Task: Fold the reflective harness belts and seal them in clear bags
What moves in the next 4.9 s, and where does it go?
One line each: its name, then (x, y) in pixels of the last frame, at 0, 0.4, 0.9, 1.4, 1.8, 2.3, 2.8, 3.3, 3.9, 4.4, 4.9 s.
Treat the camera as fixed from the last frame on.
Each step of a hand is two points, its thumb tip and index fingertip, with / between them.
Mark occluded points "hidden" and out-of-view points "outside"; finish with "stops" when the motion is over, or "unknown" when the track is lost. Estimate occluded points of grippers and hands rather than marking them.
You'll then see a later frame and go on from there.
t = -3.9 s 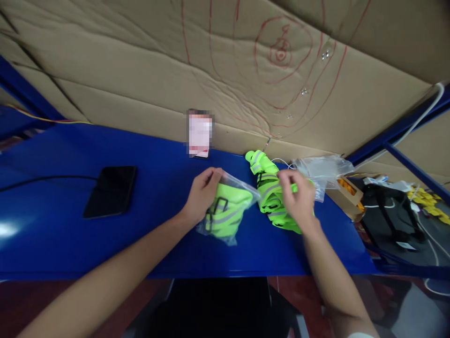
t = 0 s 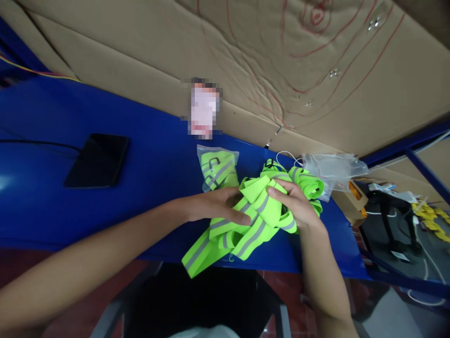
neon green reflective harness belt: (246, 221) (226, 226) (232, 217) (231, 225) (229, 226) (230, 228) (230, 224) (243, 222) (242, 224) (240, 225) (236, 224)
left hand: (251, 231)/(263, 207) (254, 226)/(260, 203) (255, 232)/(260, 212) (256, 220)/(259, 199) (255, 208)/(257, 191) (254, 220)/(260, 207) (251, 208)/(247, 191) (255, 232)/(260, 216) (258, 223)/(266, 191) (251, 218)/(257, 196) (244, 205)/(247, 195)
right hand: (265, 190)/(259, 184) (265, 185)/(263, 174) (272, 186)/(271, 175) (267, 184)/(264, 176) (252, 207)/(254, 177) (273, 182)/(273, 182) (259, 197)/(262, 172) (285, 177)/(280, 182) (272, 178)/(268, 182) (269, 179)/(265, 183) (246, 214)/(247, 184)

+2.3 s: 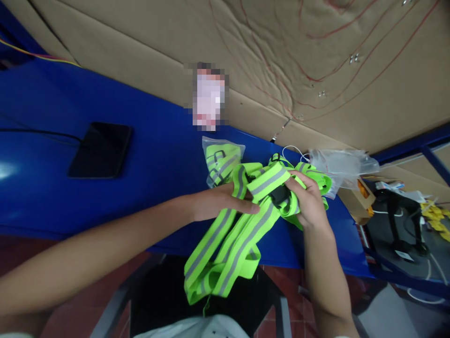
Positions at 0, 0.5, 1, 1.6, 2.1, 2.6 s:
neon green reflective harness belt: (239, 225) (239, 222) (253, 220) (253, 223) (250, 223) (244, 221)
left hand: (263, 217)/(267, 203) (258, 203)/(252, 186) (262, 228)/(266, 212) (265, 219)/(274, 186) (257, 213)/(264, 191) (250, 200)/(253, 190)
right hand: (281, 177)/(280, 177) (266, 192)/(270, 167) (294, 172)/(288, 178) (280, 173)/(275, 177) (277, 174)/(272, 178) (252, 209)/(254, 179)

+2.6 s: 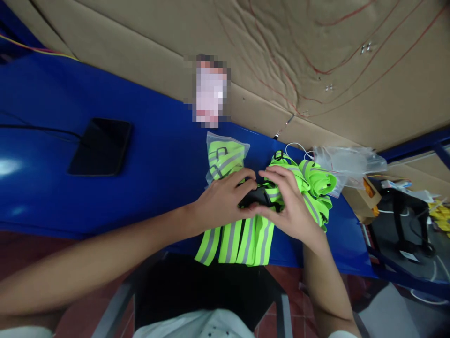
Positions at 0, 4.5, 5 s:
neon green reflective harness belt: (246, 221) (208, 191) (219, 200)
right hand: (254, 208)/(257, 177) (337, 239)/(342, 227) unknown

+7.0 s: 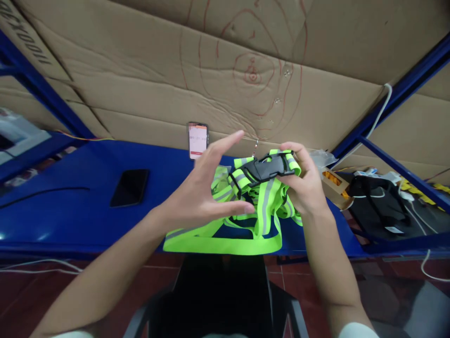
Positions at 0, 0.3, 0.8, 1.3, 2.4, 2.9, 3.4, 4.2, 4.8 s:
neon green reflective harness belt: (250, 202) (239, 184) (237, 163) (237, 153) (239, 162) (244, 162) (246, 157) (244, 159) (251, 148)
left hand: (254, 202)/(251, 139) (249, 173)/(256, 139) (252, 128)/(249, 129) (250, 127)/(246, 118) (263, 152)/(263, 133) (267, 160)/(269, 147) (266, 158)/(275, 157) (257, 150)/(258, 145) (247, 139)/(266, 154)
right hand: (270, 173)/(278, 148) (271, 152)/(274, 124) (260, 147)/(247, 137) (252, 145)/(243, 144) (254, 144)/(256, 130) (258, 142)/(259, 127) (264, 143)/(257, 129) (252, 149)/(251, 144) (261, 136)/(255, 129)

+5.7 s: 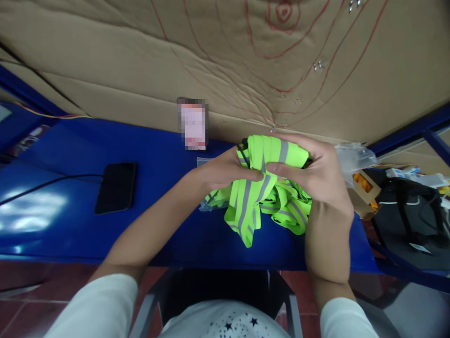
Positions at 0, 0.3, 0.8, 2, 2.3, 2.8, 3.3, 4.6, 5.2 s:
neon green reflective harness belt: (266, 169) (270, 166) (263, 164) (269, 173) (269, 175) (274, 167) (272, 163) (259, 143) (256, 138)
left hand: (269, 180)/(274, 163) (276, 178)/(284, 168) (271, 164)/(279, 154) (269, 165)/(279, 155) (274, 193)/(283, 167) (265, 185)/(279, 161) (277, 183)/(277, 169) (261, 159)/(260, 124) (262, 150)/(258, 124)
right hand: (266, 168)/(268, 140) (287, 161)/(277, 144) (284, 189)/(276, 147) (282, 176)/(267, 147) (273, 182)/(266, 140) (270, 174)/(273, 140) (269, 167)/(270, 137) (259, 149)/(269, 123) (260, 142)/(277, 101)

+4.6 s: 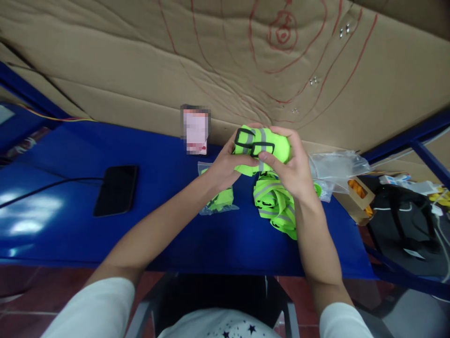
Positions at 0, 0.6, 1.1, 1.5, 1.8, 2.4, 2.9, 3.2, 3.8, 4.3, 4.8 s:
neon green reflective harness belt: (260, 149) (257, 145) (257, 142) (256, 143) (257, 144) (264, 153) (264, 153) (259, 146) (247, 140) (249, 140) (259, 153)
clear plastic bag: hidden hidden hidden hidden (327, 163) (284, 140) (282, 137) (281, 135) (277, 139) (273, 137) (276, 134)
left hand: (262, 164)/(261, 132) (263, 156)/(259, 132) (272, 156)/(264, 118) (269, 142)/(260, 131) (264, 142)/(258, 128) (269, 151)/(268, 145) (269, 149)/(270, 141) (265, 143)/(261, 133) (262, 142)/(247, 132) (265, 149)/(253, 130) (264, 167)/(266, 141)
right hand: (260, 155)/(269, 131) (261, 148)/(277, 112) (259, 154)/(281, 112) (307, 152)/(318, 144) (322, 161)/(319, 161) (285, 158)/(281, 154) (272, 159)/(270, 156) (282, 145)/(281, 146) (267, 147)/(264, 148) (263, 147)/(264, 148) (274, 148)/(273, 147)

